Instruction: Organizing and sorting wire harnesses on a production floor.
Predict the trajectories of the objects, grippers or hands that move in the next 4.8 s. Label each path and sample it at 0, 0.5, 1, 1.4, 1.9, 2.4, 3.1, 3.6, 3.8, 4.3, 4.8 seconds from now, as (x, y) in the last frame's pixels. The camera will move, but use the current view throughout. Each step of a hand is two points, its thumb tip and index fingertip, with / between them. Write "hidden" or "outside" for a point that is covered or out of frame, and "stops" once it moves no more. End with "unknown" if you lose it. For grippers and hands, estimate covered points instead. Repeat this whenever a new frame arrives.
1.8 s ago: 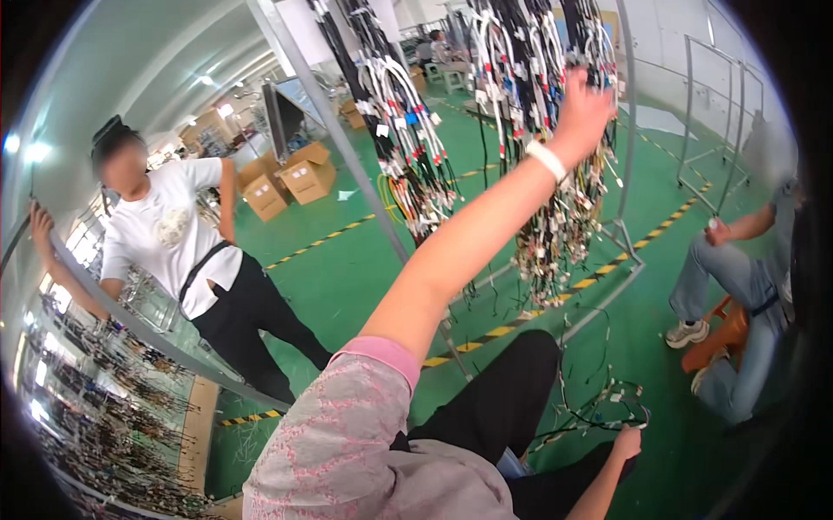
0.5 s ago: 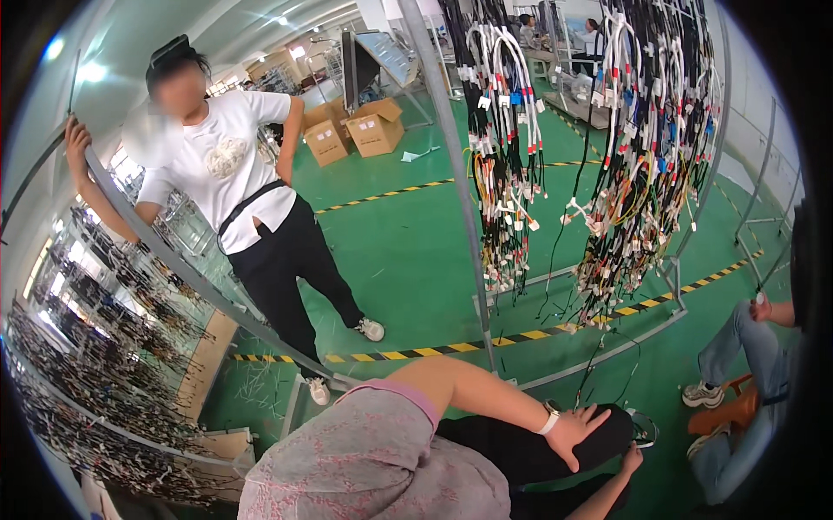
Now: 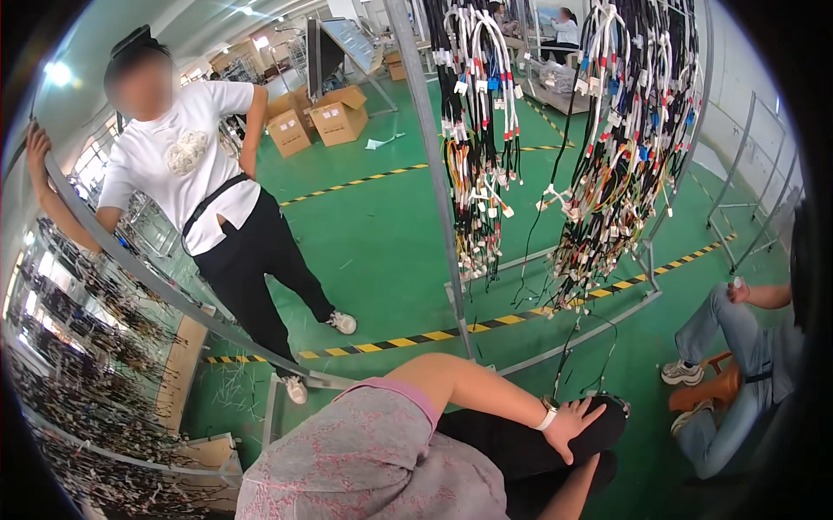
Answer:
black branching wire harness with white connectors: (622, 406) (621, 418) (606, 433) (617, 428) stops
left hand: (562, 460)/(604, 401) (567, 439)/(592, 386) (576, 407)/(576, 377) (583, 427)/(590, 396) (577, 423)/(583, 390) (577, 421)/(583, 384) (574, 427)/(585, 382) stops
right hand: (608, 422)/(608, 416) (590, 422)/(595, 420) (596, 437)/(594, 438) (602, 437)/(600, 434) stops

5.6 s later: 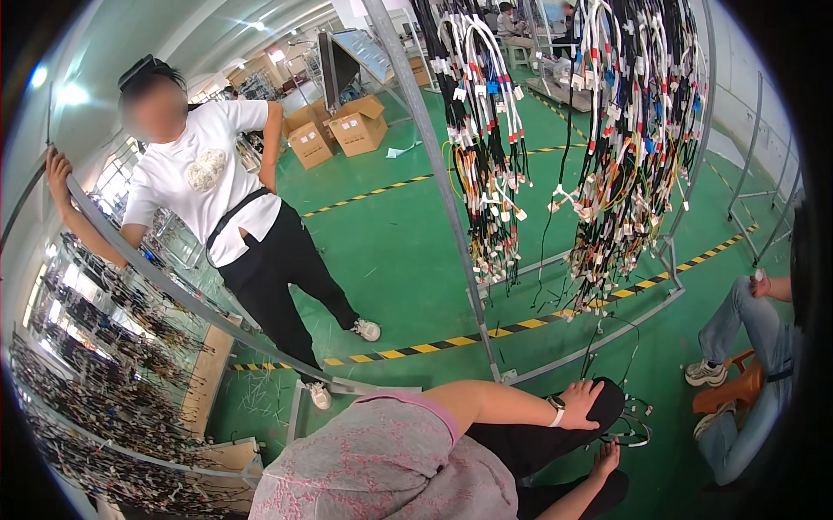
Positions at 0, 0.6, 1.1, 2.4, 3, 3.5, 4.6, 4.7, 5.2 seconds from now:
black branching wire harness with white connectors: (631, 433) (631, 433) (630, 433) (616, 442) stops
left hand: (593, 424)/(600, 379) (594, 425)/(602, 379) (593, 426)/(601, 382) (596, 386)/(596, 384) (580, 442)/(595, 413) (563, 373)/(567, 361) (582, 365)/(587, 334) (536, 474)/(569, 428) (547, 322)/(554, 291)
right hand: (615, 442)/(616, 437) (616, 444)/(618, 437) (615, 442)/(616, 437) outside outside outside (685, 436)/(689, 426) outside/(596, 518) (710, 456)/(712, 441)

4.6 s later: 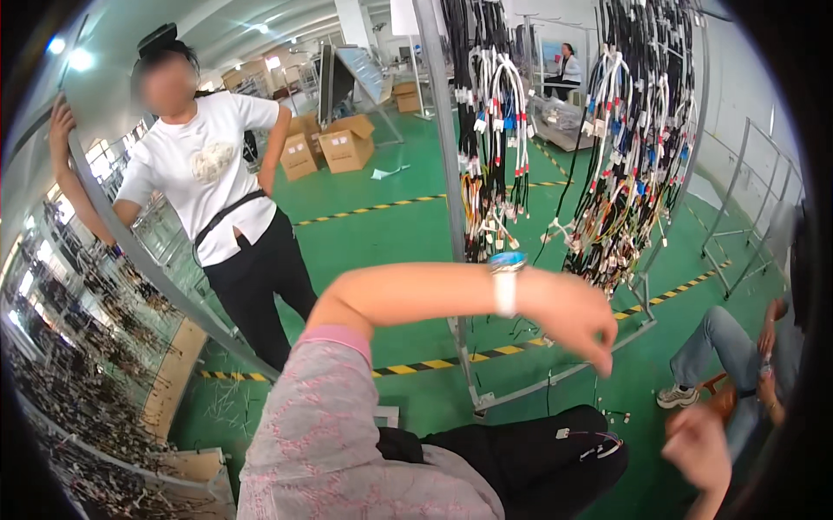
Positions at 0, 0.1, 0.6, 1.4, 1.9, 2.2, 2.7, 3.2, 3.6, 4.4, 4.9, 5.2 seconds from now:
black branching wire harness with white connectors: (603, 442) (603, 442) (603, 442) (603, 442) (603, 442) (603, 442) (603, 442) (612, 465) (608, 455) (632, 475) (607, 453) (606, 452)
left hand: (599, 371)/(598, 347) (576, 460)/(595, 421) (558, 339)/(564, 312) (532, 477)/(552, 448) (580, 315)/(569, 294) (672, 308)/(648, 316) (526, 468)/(525, 446) (513, 474)/(527, 446) (511, 470)/(532, 433) (528, 478)/(549, 435) (523, 474)/(542, 433) (522, 474)/(542, 432)
right hand: (682, 435)/(684, 428) outside/(613, 509) (708, 444)/(708, 433) outside (685, 455)/(684, 457) (709, 453)/(714, 437) (638, 449)/(643, 449) (625, 456)/(627, 462) (621, 451)/(627, 456) (613, 462)/(613, 466) (611, 443)/(612, 447) (610, 440)/(611, 444)

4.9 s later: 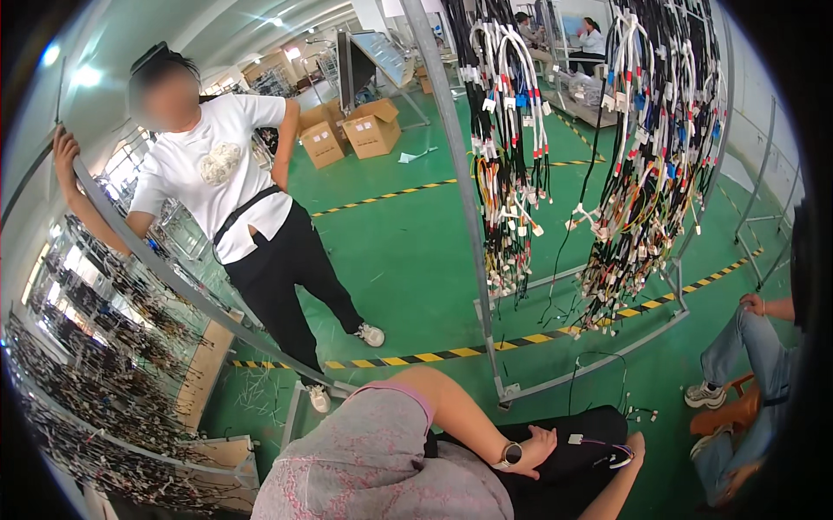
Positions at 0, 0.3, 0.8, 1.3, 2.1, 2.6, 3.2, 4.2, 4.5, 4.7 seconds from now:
black branching wire harness with white connectors: (620, 454) (617, 453) (620, 455) (620, 454) (619, 453) (620, 459) (619, 451) (611, 439) (617, 455) (615, 452)
left hand: (533, 472)/(553, 430) (531, 472)/(553, 430) (532, 472)/(553, 429) (532, 471)/(554, 430) (603, 375)/(622, 344) unknown
right hand: (628, 437)/(629, 442) (626, 434)/(627, 439) (625, 433)/(629, 439) (624, 434)/(628, 439) (630, 425)/(631, 431) (630, 431)/(632, 434) (627, 428)/(630, 429) (623, 413)/(624, 419) (631, 432)/(630, 436) (631, 427)/(628, 432)

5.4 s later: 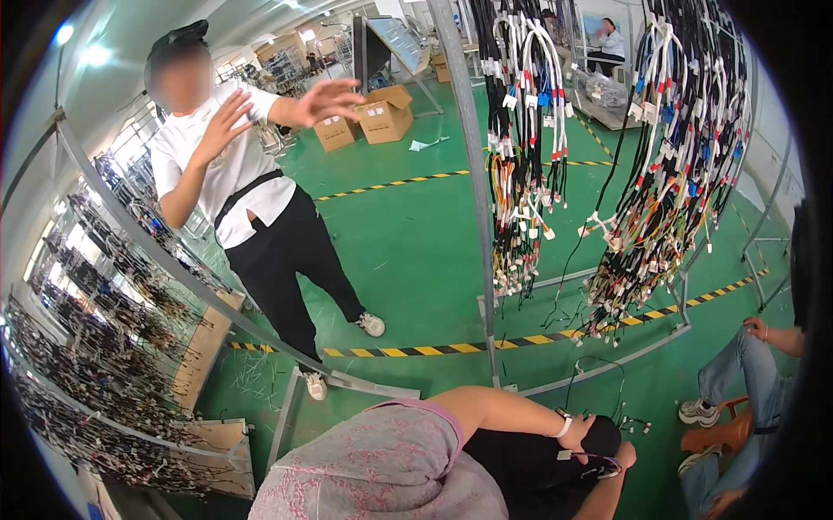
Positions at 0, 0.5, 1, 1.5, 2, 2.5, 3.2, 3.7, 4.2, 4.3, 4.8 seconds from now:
black branching wire harness with white connectors: (608, 464) (608, 464) (607, 464) (607, 463) (606, 463) (601, 462) (597, 474) (572, 461) (544, 447) (538, 445) (537, 462)
left hand: (578, 463)/(593, 411) (581, 461)/(593, 410) (582, 462)/(592, 411) (582, 461)/(591, 410) (582, 460)/(591, 409) (583, 456)/(589, 407) (587, 459)/(593, 411) (598, 440)/(615, 403) (583, 388)/(586, 361) (577, 383)/(579, 357) (511, 469)/(511, 464)
right hand: (623, 445)/(620, 451) (625, 445)/(621, 450) (624, 445)/(619, 451) (623, 445)/(619, 449) (623, 445)/(619, 449) (622, 436)/(618, 442) (607, 455)/(607, 455) (570, 462)/(576, 456) (543, 458)/(544, 447) (528, 459)/(535, 446) (540, 453)/(550, 452)

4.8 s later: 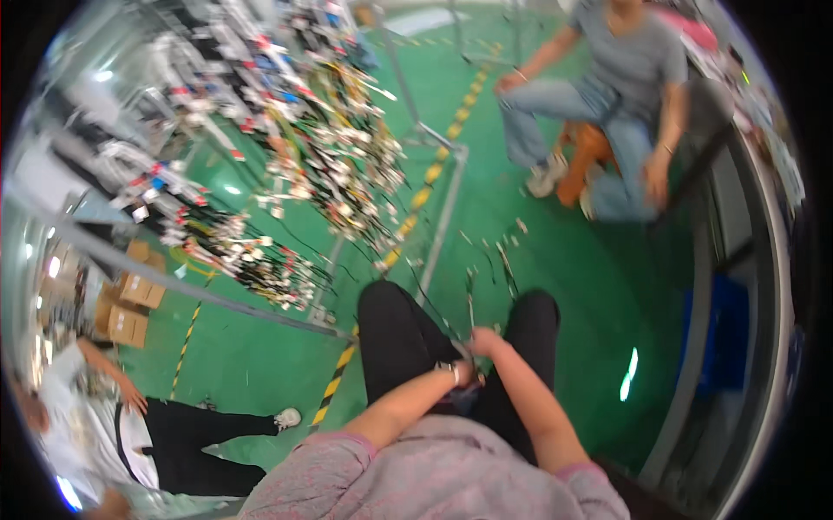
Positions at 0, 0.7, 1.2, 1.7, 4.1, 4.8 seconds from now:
black branching wire harness with white connectors: (470, 351) (454, 343) (462, 340) (460, 340) (450, 333) (450, 333)
left hand: (465, 376)/(461, 373) (475, 344)/(477, 352) (462, 342)/(463, 345) (460, 344)/(461, 352) (395, 258)/(401, 251) (308, 368)/(312, 345)
right hand: (458, 347)/(465, 337) (458, 335)/(462, 334) (465, 357)/(466, 348) (461, 359)/(464, 350) (408, 358)/(411, 346) (391, 394)/(400, 359)

